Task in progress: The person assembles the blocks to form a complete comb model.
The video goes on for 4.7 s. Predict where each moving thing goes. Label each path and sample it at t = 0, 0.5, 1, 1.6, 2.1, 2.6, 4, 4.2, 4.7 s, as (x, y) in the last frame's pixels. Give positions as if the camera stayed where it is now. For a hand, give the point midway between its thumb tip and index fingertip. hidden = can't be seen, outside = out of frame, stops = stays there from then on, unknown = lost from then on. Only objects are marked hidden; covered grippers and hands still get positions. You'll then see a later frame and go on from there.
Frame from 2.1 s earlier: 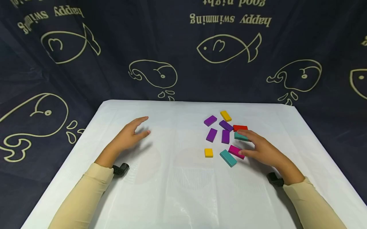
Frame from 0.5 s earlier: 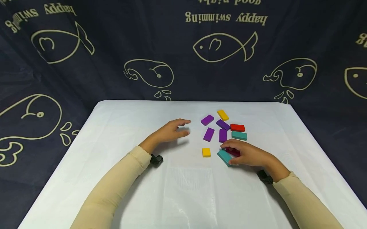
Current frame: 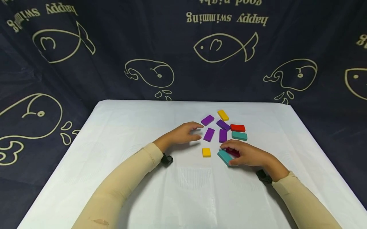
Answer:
purple rectangular block: (209, 134) (209, 134) (210, 134) (210, 135) (210, 136) (210, 136) (180, 118) stops
left hand: (203, 133) (206, 132) (209, 133) (209, 136) (209, 136) (208, 136) (179, 118) stops

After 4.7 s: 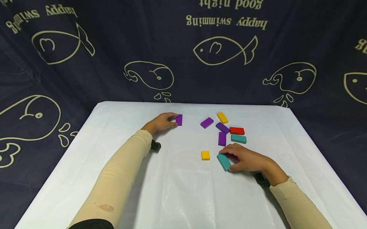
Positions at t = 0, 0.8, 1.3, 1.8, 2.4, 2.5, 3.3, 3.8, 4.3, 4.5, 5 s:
teal rectangular block: (224, 162) (223, 162) (220, 147) (201, 132) (183, 131) (182, 130) (178, 131) stops
right hand: (225, 163) (225, 162) (221, 147) (202, 132) (184, 130) (182, 130) (179, 131) (179, 130) stops

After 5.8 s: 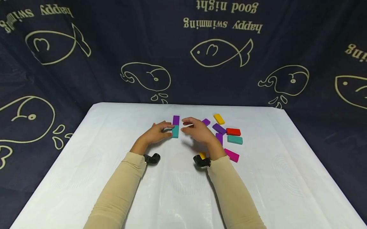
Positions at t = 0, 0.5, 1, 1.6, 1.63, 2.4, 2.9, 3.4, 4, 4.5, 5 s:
magenta rectangular block: (231, 155) (231, 155) (231, 155) (230, 156) (229, 156) (228, 158) (228, 158) (226, 152) (206, 142) (186, 140) (175, 144)
right hand: (182, 126) (214, 134) (232, 151) (232, 155) (232, 156) (231, 158) (230, 159) (229, 154) (208, 144) (187, 140) (177, 145)

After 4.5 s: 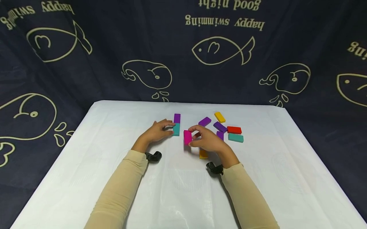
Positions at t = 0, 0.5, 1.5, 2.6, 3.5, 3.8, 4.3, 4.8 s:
magenta rectangular block: (188, 138) (177, 142) stops
right hand: (188, 139) (178, 143) (176, 142) (176, 141) (176, 141) (177, 141) (176, 141) (179, 138)

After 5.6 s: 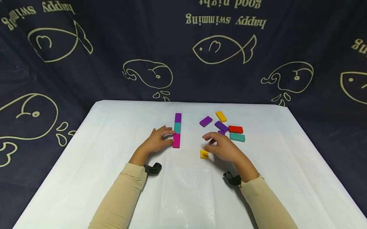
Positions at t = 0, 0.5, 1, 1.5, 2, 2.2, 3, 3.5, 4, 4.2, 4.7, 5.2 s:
small yellow square block: (204, 154) (204, 154) (204, 154) (203, 153) (195, 148) (189, 148) (176, 150) stops
right hand: (204, 144) (206, 153) (207, 156) (207, 154) (198, 150) (192, 149) (179, 151) (178, 153) (178, 152) (178, 152) (177, 152) (190, 141)

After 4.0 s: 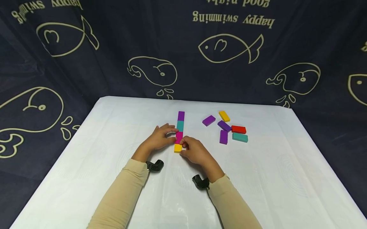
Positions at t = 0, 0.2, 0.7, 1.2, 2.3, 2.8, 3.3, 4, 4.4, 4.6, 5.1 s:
left hand: (177, 136) (177, 136) (177, 136) (178, 138) (178, 143) stops
right hand: (181, 150) (181, 150) (180, 150) (193, 139) (219, 131) (227, 133) (226, 135) (225, 137) stops

